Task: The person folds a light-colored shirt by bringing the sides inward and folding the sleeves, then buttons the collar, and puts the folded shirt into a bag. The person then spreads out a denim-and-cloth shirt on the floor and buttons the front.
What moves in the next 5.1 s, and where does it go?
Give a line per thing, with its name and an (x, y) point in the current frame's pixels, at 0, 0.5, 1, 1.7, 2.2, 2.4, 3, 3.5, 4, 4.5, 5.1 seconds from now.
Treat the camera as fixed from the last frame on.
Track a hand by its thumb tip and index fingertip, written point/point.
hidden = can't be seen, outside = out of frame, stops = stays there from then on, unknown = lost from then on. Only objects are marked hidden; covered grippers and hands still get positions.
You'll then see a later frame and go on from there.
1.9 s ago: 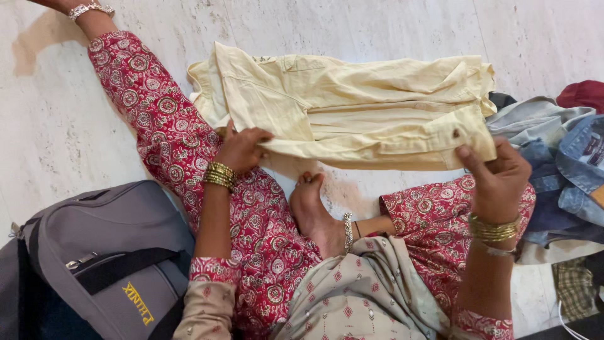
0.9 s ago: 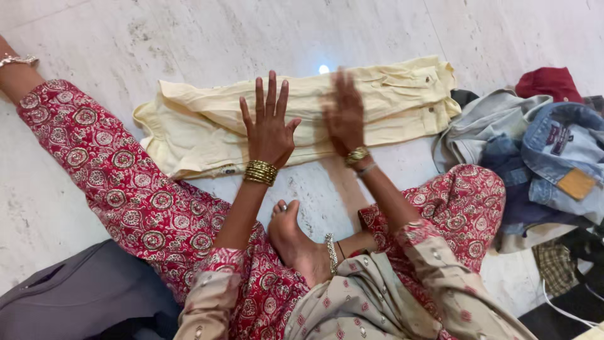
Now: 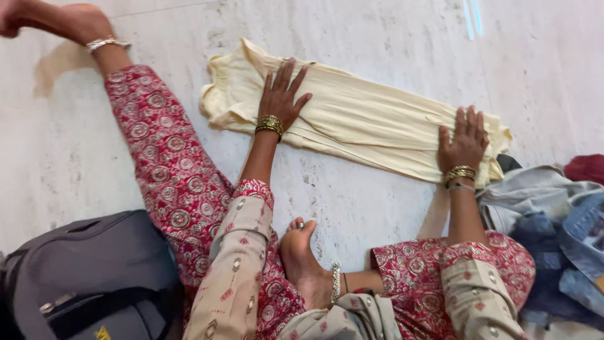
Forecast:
pale yellow button-up shirt: (354, 118) (354, 118) (354, 118) (354, 118) (354, 118) (354, 118) (327, 109) (314, 110) (340, 109) (350, 116) (368, 122)
left hand: (312, 94)/(305, 63) (288, 80)/(275, 52) (289, 77)/(276, 47) (287, 79)/(275, 50) (281, 93)/(269, 64) (275, 98)/(265, 69) (317, 136)/(332, 122) (319, 124)/(330, 116) (385, 126)/(357, 113) (372, 146)/(356, 120) (412, 163)/(399, 132)
right hand: (443, 128)/(461, 109) (459, 126)/(481, 111) (460, 123)/(482, 110) (459, 122)/(481, 108) (458, 135)/(482, 117) (460, 142)/(487, 120) (425, 106)/(451, 90) (424, 131)/(445, 129) (430, 146)/(435, 137) (444, 139)/(436, 145) (467, 155)/(464, 137)

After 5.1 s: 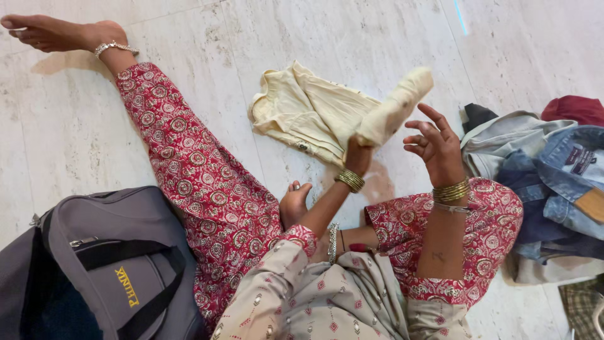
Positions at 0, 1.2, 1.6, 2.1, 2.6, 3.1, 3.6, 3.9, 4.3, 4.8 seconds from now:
pale yellow button-up shirt: (340, 113) (301, 102) (322, 91) (359, 137) (367, 121) (352, 130) stops
left hand: (386, 147)/(370, 120) (246, 128)/(248, 125) (242, 122)/(254, 119) (314, 113)/(313, 107) (325, 87)/(324, 73) (350, 139)/(343, 111) (349, 140)/(351, 116) (350, 140)/(348, 114) (350, 140)/(346, 114) (347, 141)/(336, 115)
right hand: (427, 126)/(424, 111) (293, 116)/(284, 95) (350, 95)/(352, 83) (407, 121)/(414, 116) (411, 107)/(423, 96) (370, 143)/(373, 130) (374, 111)/(387, 93) (369, 123)/(386, 105) (361, 157)/(375, 135) (371, 124)/(381, 109)

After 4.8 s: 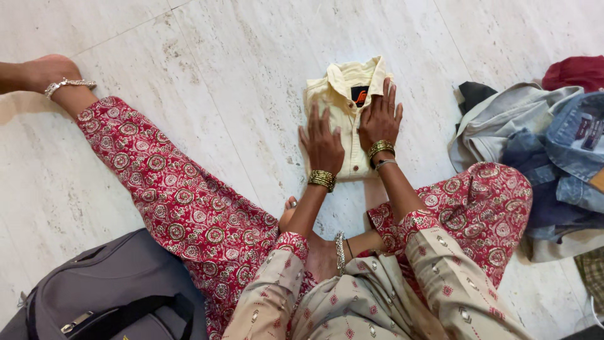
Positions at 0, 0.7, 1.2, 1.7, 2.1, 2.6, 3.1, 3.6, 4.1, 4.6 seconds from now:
pale yellow button-up shirt: (350, 121) (350, 121) (350, 121) (350, 121) (350, 121) (350, 121) (350, 121) (344, 143) (337, 142) (335, 143)
left hand: (345, 132)/(328, 106) (316, 99)/(317, 99) (354, 123)/(339, 95) (346, 114)/(342, 88) (344, 122)/(340, 97) (341, 125)/(333, 98) (343, 134)/(336, 108) (335, 132)/(334, 129) (337, 125)/(333, 127) (336, 131)/(334, 127)
right hand: (367, 109)/(375, 91) (367, 110)/(376, 92) (366, 110)/(374, 94) (348, 144)/(354, 119) (354, 117)/(360, 97) (356, 90)/(369, 65) (350, 171)/(358, 144) (351, 116)/(365, 124) (346, 129)/(346, 130) (350, 131)/(349, 134)

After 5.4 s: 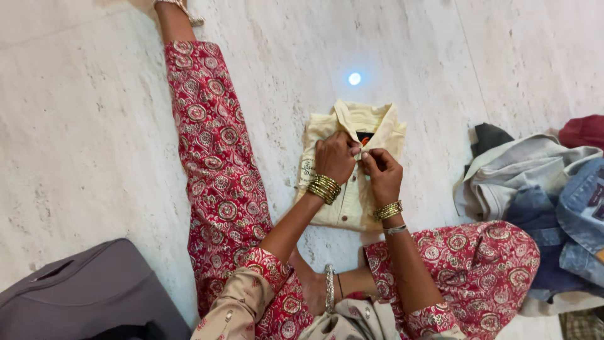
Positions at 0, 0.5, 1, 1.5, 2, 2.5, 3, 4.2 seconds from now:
left hand: (356, 147)/(350, 149) (358, 154)/(353, 153) (364, 157)/(356, 157) (358, 152)/(355, 151) (352, 148)/(349, 148) (356, 167)/(342, 134) (356, 161)/(355, 133) (378, 157)/(374, 127)
right hand: (365, 152)/(364, 153) (367, 160)/(364, 158) (361, 161)/(364, 157) (358, 160)/(365, 157) (363, 159)/(365, 152) (367, 182)/(376, 162) (365, 132)/(391, 111) (400, 161)/(415, 138)

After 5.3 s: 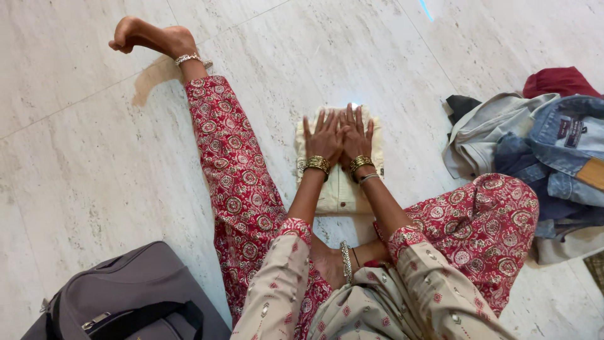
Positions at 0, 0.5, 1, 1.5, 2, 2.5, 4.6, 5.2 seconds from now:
pale yellow button-up shirt: (340, 162) (340, 162) (340, 162) (342, 147) (324, 175) outside outside outside
denim and navy cloth shirt: (557, 162) (557, 162) (557, 162) (557, 162) (557, 162) (557, 162) (557, 162) (579, 183)
left hand: (346, 127)/(338, 111) (339, 130)/(322, 112) (340, 146)/(327, 123) (333, 154)/(300, 143) (322, 188)/(315, 175) outside unknown
right hand: (339, 130)/(341, 109) (341, 130)/(355, 109) (353, 153)/(366, 128) (360, 166)/(382, 158) (347, 179)/(348, 159) (162, 336)/(132, 306) (552, 198)/outside (592, 186)/(590, 187)

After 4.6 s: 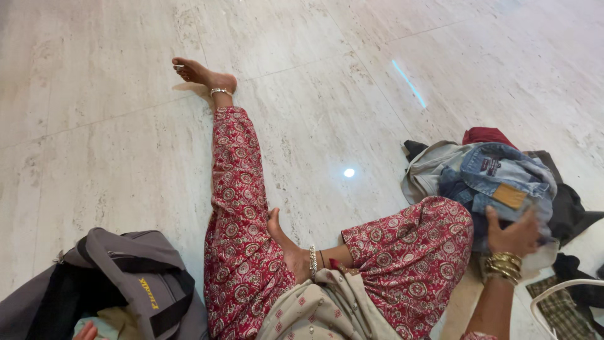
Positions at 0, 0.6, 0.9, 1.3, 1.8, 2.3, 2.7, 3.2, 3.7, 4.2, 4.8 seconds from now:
denim and navy cloth shirt: (495, 189) (486, 174) (324, 170) (300, 176) (303, 177) (212, 256) (271, 202) (304, 137) (307, 142) stops
right hand: (490, 210)/(538, 207) (492, 172)/(490, 173) (298, 220)/(297, 218) (329, 228)/(331, 220) (326, 226)/(333, 214) (349, 200)/(363, 178) (346, 209)/(350, 190) (310, 246)/(312, 209) (326, 203)/(329, 198) (318, 208)/(320, 205) (320, 207)/(318, 208)

